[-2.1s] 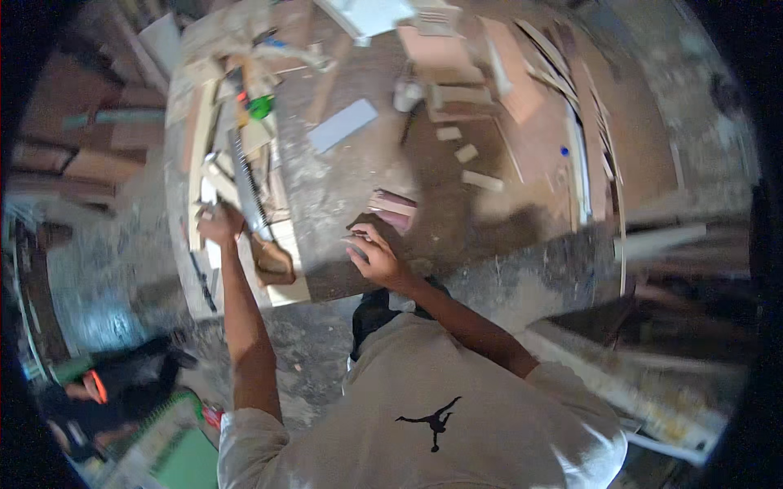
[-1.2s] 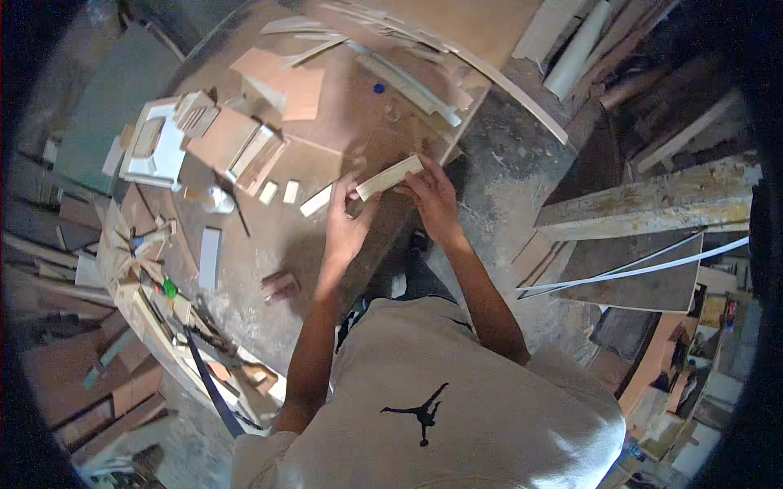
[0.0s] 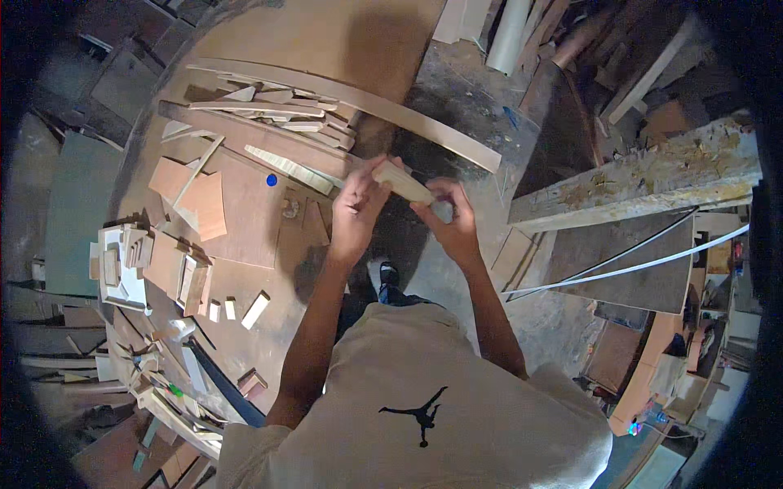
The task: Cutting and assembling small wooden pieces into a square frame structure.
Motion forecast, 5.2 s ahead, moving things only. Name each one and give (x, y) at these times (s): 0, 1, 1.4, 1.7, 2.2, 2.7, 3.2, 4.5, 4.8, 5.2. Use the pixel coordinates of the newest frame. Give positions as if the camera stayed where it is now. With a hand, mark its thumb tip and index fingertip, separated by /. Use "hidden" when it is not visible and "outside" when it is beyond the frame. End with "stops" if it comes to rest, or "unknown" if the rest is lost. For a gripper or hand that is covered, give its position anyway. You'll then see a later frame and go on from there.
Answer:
long pale wooden block: (403, 182) (280, 291) (256, 339) (223, 364) (199, 395) stops
orange-handled hand saw: (226, 385) (226, 385) (226, 385) (226, 385) (250, 398) (246, 391) (208, 405) (199, 432) (203, 441) (199, 445)
reddish sanding block: (252, 384) (252, 384) (252, 384) (252, 384) (253, 381) (237, 366) (240, 357) stops
left hand: (387, 184)/(385, 160) (312, 283)/(293, 268) (284, 329)/(267, 320) (241, 351)/(233, 349) (246, 397)/(237, 397) (234, 386)/(240, 381) (201, 389)/(202, 384) (199, 428)/(202, 425) (198, 438)/(201, 432) (195, 441)/(198, 435)
right hand: (422, 204)/(432, 184) (306, 269)/(297, 257) (275, 314)/(271, 305) (263, 354)/(257, 343) (267, 385)/(253, 377) (239, 376)/(231, 366) (249, 386)/(245, 394) (277, 440)/(268, 434) (234, 434)/(223, 425) (235, 429)/(229, 425)

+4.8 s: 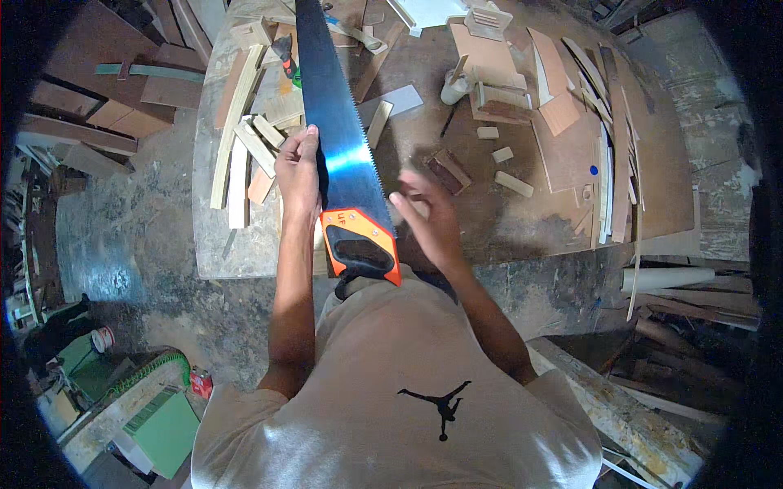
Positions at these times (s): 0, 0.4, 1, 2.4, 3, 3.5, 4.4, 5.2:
long pale wooden block: (379, 123) (379, 123) (379, 123) (403, 157) (408, 178) (418, 191) stops
short pale wooden block: (503, 154) (503, 154) (503, 154) (503, 154) (495, 145) (435, 175) (425, 173) (429, 171)
orange-handled hand saw: (340, 144) (339, 138) (281, 169) (288, 187) stops
reddish sanding block: (448, 171) (448, 171) (448, 171) (426, 160) (384, 95) stops
left hand: (312, 129)/(320, 133) (313, 126)/(318, 129) (265, 164)/(259, 160) (396, 178)/(385, 153) (402, 188)/(391, 161) (416, 186)/(407, 158) (414, 184)/(412, 166) (414, 183)/(409, 165)
right hand: (396, 199)/(402, 178) (386, 196)/(385, 184) (377, 167)/(379, 160) (424, 168)/(430, 144) (478, 151)/(492, 136) (438, 185)/(439, 166) (431, 187)/(428, 166) (517, 191)/(526, 175)

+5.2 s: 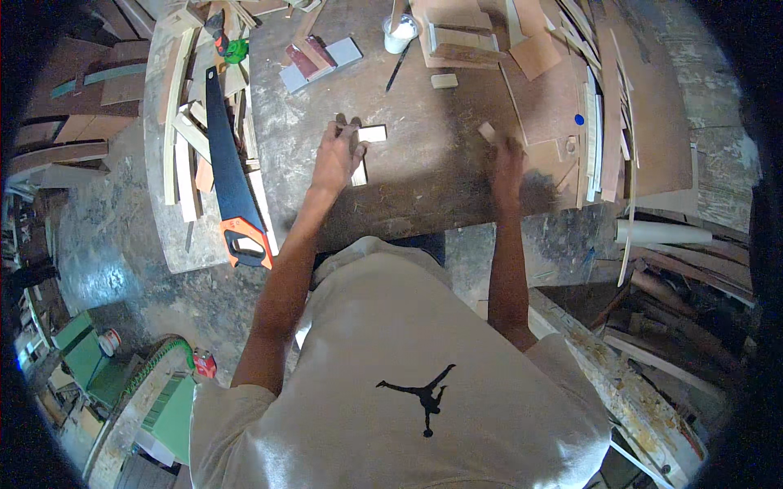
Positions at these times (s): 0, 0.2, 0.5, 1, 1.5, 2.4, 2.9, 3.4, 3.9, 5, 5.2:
long pale wooden block: (492, 137) (432, 135) (396, 146) stops
right hand: (486, 143)/(495, 125) (428, 146)/(441, 126) (388, 155)/(403, 130) (384, 156)/(399, 132) (383, 155)/(397, 130) (392, 159)/(403, 137) (386, 161)/(394, 137) (387, 162)/(392, 134) (389, 162)/(394, 136) (388, 155)/(402, 136) (386, 155)/(403, 134)

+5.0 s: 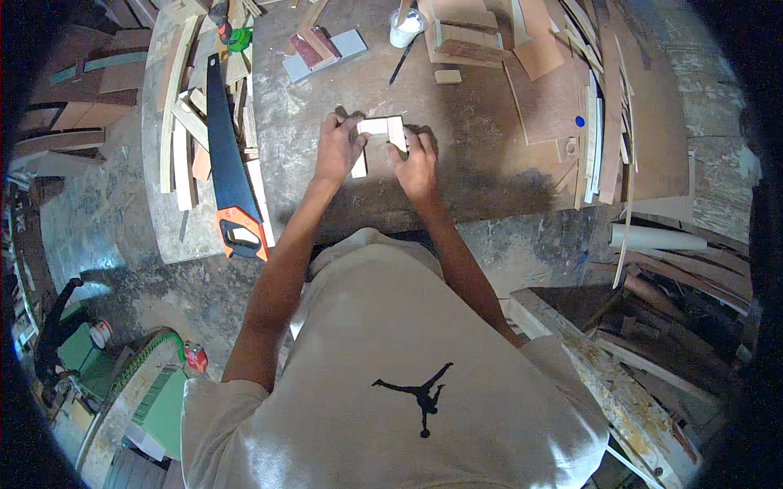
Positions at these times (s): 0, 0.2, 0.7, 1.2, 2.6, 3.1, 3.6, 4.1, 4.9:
short pale wooden block: (448, 77) (448, 77) (448, 77) (445, 77) (377, 170) stops
left hand: (365, 138)/(362, 119) (365, 135)/(361, 117) (365, 138)/(362, 119) (348, 146)/(340, 123) (372, 184)/(372, 155) (373, 181)/(369, 159) (371, 179)/(369, 159) (367, 181)/(366, 158) (363, 181)/(367, 159)
right hand: (389, 149)/(404, 131) (388, 149)/(406, 128) (387, 147)/(405, 126) (448, 89)/(446, 75) (397, 182)/(405, 148) (398, 175)/(405, 146) (399, 173)/(404, 146) (394, 180)/(391, 153) (390, 175)/(387, 156)

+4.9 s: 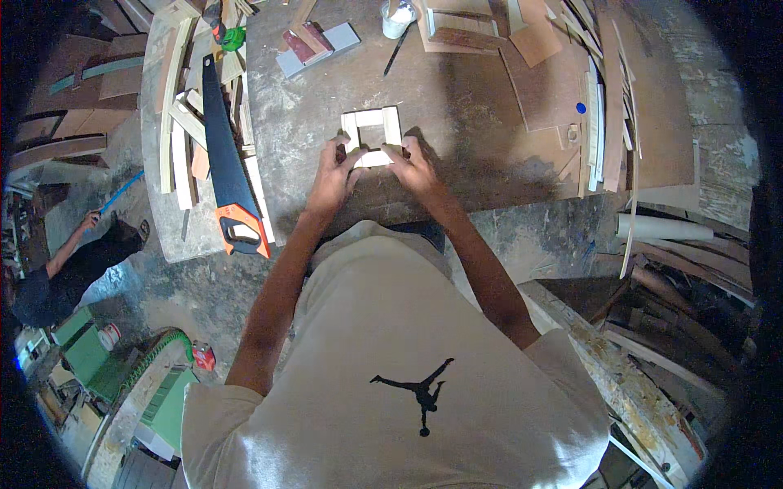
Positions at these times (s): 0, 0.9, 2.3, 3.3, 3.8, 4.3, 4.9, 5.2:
left hand: (361, 173)/(365, 152) (365, 160)/(361, 128) (360, 133)/(347, 106) (363, 127)/(357, 111) (365, 128)/(358, 108) (328, 143)/(326, 138) (335, 133)/(341, 133) (335, 135)/(343, 134)
right hand: (389, 167)/(385, 148) (392, 162)/(396, 134) (384, 137)/(393, 106) (382, 137)/(391, 107) (382, 135)/(391, 105) (403, 144)/(407, 132) (405, 135)/(399, 132) (403, 135)/(399, 132)

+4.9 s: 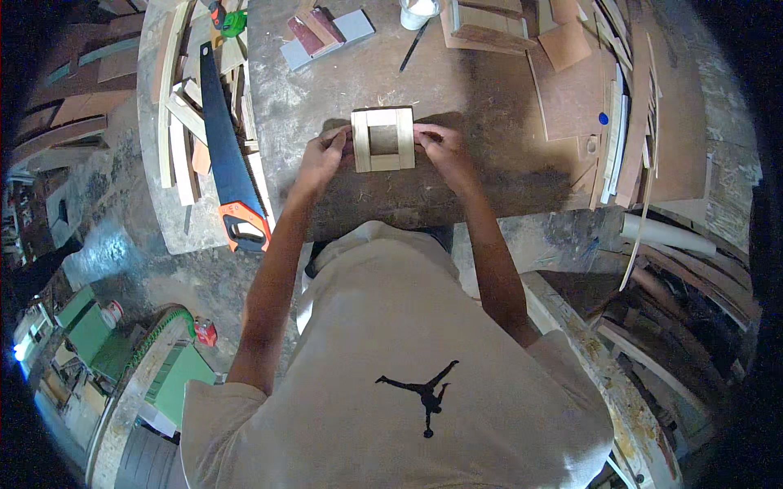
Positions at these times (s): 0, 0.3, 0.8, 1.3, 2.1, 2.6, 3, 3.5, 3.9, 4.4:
short pale wooden block: (382, 117) (381, 118) (384, 119) (384, 119) (393, 114) (381, 108) (381, 105) (413, 59) (430, 28) (382, 73)
left hand: (344, 131)/(350, 129) (344, 133)/(352, 130) (387, 168)/(390, 159) (389, 201)/(398, 196) (385, 127)/(385, 95) (381, 119)/(381, 97) (383, 118)/(377, 94) (417, 73)/(414, 47) (431, 44)/(424, 20) (377, 89)/(377, 64)
right hand: (419, 134)/(412, 130) (417, 134)/(413, 130) (421, 150)/(419, 132) (410, 163)/(377, 149) (409, 127)/(412, 129) outside outside outside outside (443, 78)/(445, 56)

